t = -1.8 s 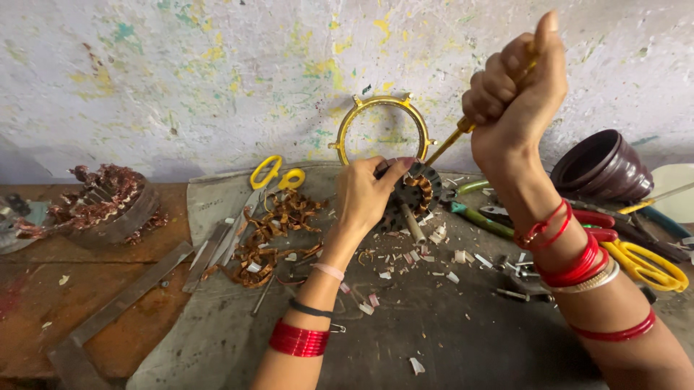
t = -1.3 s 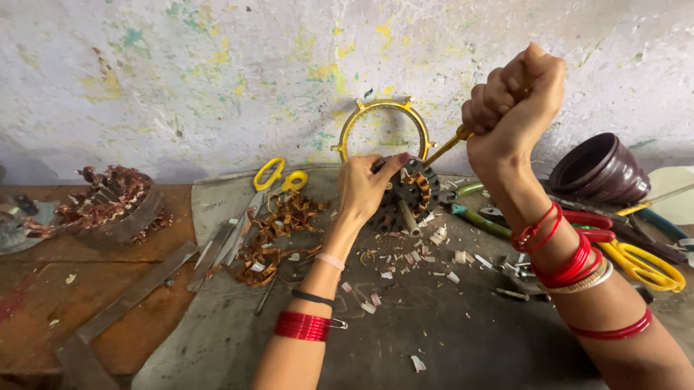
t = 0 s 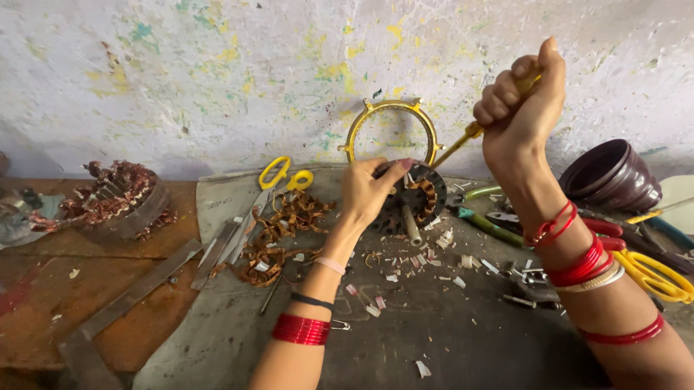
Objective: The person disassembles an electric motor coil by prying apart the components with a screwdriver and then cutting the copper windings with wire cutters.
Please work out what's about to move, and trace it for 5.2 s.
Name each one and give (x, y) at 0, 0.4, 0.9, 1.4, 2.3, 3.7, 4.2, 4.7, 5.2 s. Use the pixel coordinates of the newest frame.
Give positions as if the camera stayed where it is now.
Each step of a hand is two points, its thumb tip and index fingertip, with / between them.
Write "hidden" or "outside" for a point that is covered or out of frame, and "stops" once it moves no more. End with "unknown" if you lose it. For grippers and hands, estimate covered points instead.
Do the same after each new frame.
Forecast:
yellow-handled screwdriver: (485, 117) (478, 133) (470, 143) (487, 128) (476, 137) (474, 146) (503, 116) (505, 173) (472, 229)
left hand: (408, 165)/(402, 178) (415, 164)/(401, 176) (410, 161)/(402, 170) (423, 167)/(400, 186) (426, 166)/(400, 184) (403, 153)/(403, 169) (415, 165)/(406, 181) (411, 174)/(404, 175) (406, 180)/(408, 171)
right hand: (557, 40)/(525, 78) (549, 53)/(529, 108) (534, 68)/(525, 119) (554, 41)/(538, 87) (526, 45)/(516, 95) (545, 67)/(523, 124) (597, 19)/(569, 68) (451, 99)/(464, 134) (425, 145)/(431, 139)

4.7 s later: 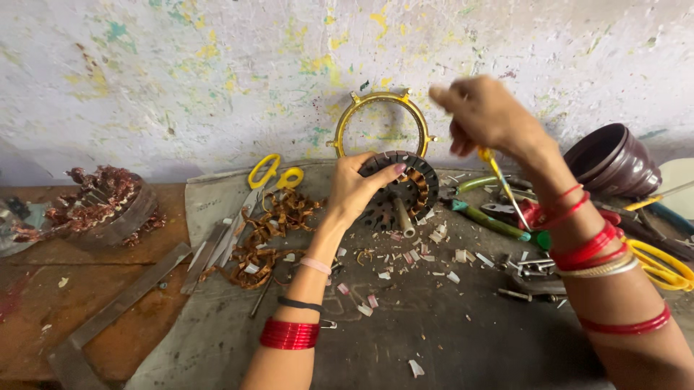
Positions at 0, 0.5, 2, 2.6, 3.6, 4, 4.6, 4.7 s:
yellow-handled screwdriver: (493, 166) (463, 226) stops
left hand: (400, 170)/(393, 171) (395, 177)/(397, 167) (398, 179)/(393, 161) (369, 146)/(357, 178) (390, 152)/(385, 167) (382, 152)/(380, 175) (385, 160)/(379, 177) (386, 161)/(381, 173)
right hand: (436, 90)/(451, 126) (411, 140)/(419, 133) (410, 160)/(407, 158) (396, 179)/(395, 148) (404, 171)/(412, 158) (399, 180)/(394, 146) (402, 168)/(396, 157) (404, 166)/(397, 157)

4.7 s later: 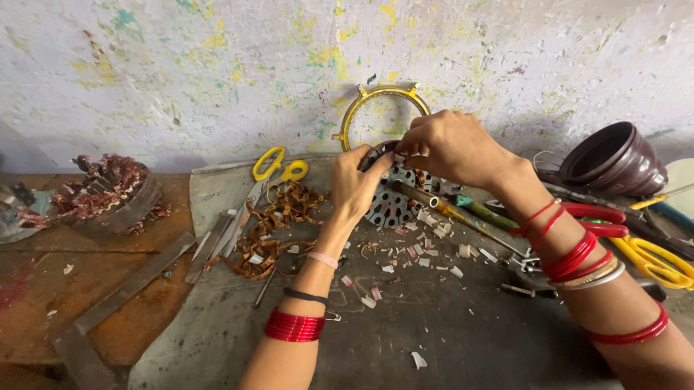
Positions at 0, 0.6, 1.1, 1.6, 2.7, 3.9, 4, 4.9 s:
black motor stator with shaft and copper windings: (396, 186) (396, 184) (396, 185) (395, 186) (405, 189) (413, 195) stops
yellow-handled screwdriver: (466, 221) (466, 221) (466, 221) (499, 52) (442, 96) (452, 119) (447, 129) (560, 100)
left hand: (389, 156)/(384, 168) (396, 164)/(391, 161) (399, 173)/(394, 156) (402, 167)/(389, 151) (403, 149)/(397, 168) (413, 160)/(409, 173) (418, 160)/(415, 168) (412, 162)/(413, 179)
right hand: (408, 161)/(401, 152) (466, 208)/(452, 189) (452, 219)/(465, 208) (494, 81)/(486, 71) (443, 82)/(437, 77) (496, 44)/(475, 62) (482, 47)/(470, 74) outside/(642, 62)

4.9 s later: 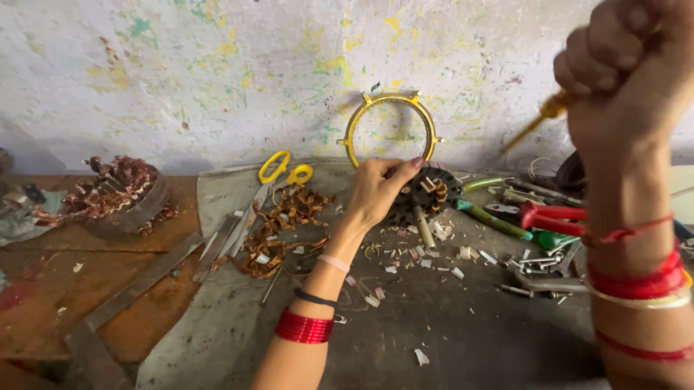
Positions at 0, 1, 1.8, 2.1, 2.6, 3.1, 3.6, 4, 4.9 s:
black motor stator with shaft and copper windings: (421, 195) (404, 188) (398, 191) (392, 192) (391, 185) (399, 186) stops
yellow-handled screwdriver: (555, 106) (489, 254) (463, 238) stops
red-handled wire cutters: (544, 218) (544, 218) (553, 214) (552, 216) (539, 202) (550, 163) (484, 150) (470, 160) (475, 152)
left hand: (417, 164)/(416, 181) (419, 188)/(410, 184) (390, 169)/(395, 166) (390, 176)/(391, 175) (392, 169)/(388, 160) (400, 168)/(395, 161) (396, 154)/(394, 168) (399, 151)/(395, 156) (401, 166)/(398, 158)
right hand: outside/(630, 72) (482, 222)/(481, 208) (538, 228)/(535, 191) (558, 244)/(540, 201) (561, 210)/(556, 200) (548, 181)/(552, 164) (495, 159)/(490, 139) (493, 162)/(474, 135) (477, 166)/(481, 162)

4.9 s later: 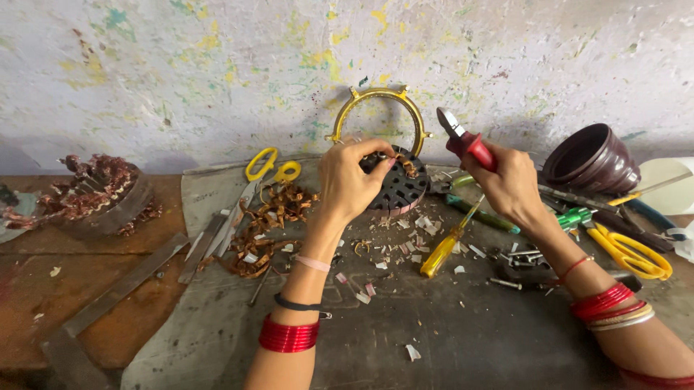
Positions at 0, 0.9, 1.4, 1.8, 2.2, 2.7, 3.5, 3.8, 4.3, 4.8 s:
black motor stator with shaft and copper windings: (395, 181) (394, 180) (400, 173) (380, 166) (381, 183) (389, 186) (386, 188) (389, 190) (392, 192) (399, 191)
red-handled wire cutters: (466, 144) (457, 168) (456, 163) (469, 152) (468, 154) (461, 164) (464, 173) (469, 169) (480, 168) (485, 180)
left hand: (392, 161)/(389, 153) (391, 155)/(375, 143) (417, 197)/(392, 171) (394, 170)/(379, 165) (381, 153)/(366, 172) (400, 157)/(392, 157) (401, 155)/(393, 167) (404, 157)/(393, 173) (417, 164)/(405, 169) (427, 173)/(404, 179)
right hand: (468, 161)/(472, 156) (483, 161)/(463, 142) (480, 163)/(464, 146) (491, 164)/(475, 135) (489, 165)/(469, 131) (490, 176)/(462, 142) (478, 185)/(492, 193) (489, 172)/(490, 173) (507, 184)/(491, 184) (512, 202)/(497, 198)

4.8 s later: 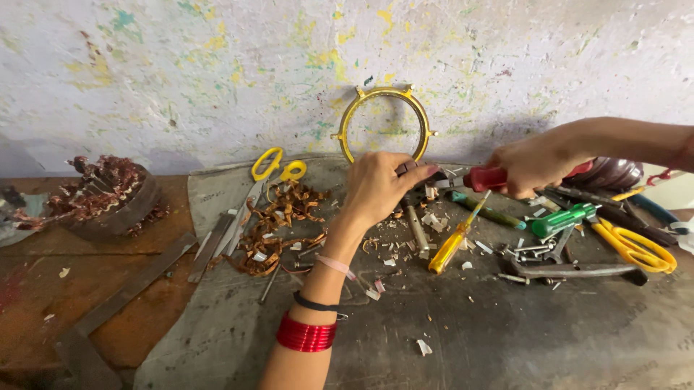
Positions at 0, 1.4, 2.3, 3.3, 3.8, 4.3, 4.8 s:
black motor stator with shaft and copper windings: (409, 188) (394, 188) (389, 183) (393, 187) (393, 182) (389, 187) (395, 186)
red-handled wire cutters: (493, 177) (468, 174) (485, 209) (494, 213) stops
left hand: (437, 170)/(412, 176) (404, 155)/(398, 156) (389, 144)/(386, 156) (400, 148)/(396, 156) (393, 148)/(392, 158) (392, 155)/(385, 159) (403, 159)/(391, 170)
right hand: (519, 198)/(504, 194) (471, 169)/(471, 146) (486, 222)/(466, 172) (420, 175)/(422, 168) (450, 140)/(443, 132) (366, 142)/(355, 127) (423, 124)/(413, 112)

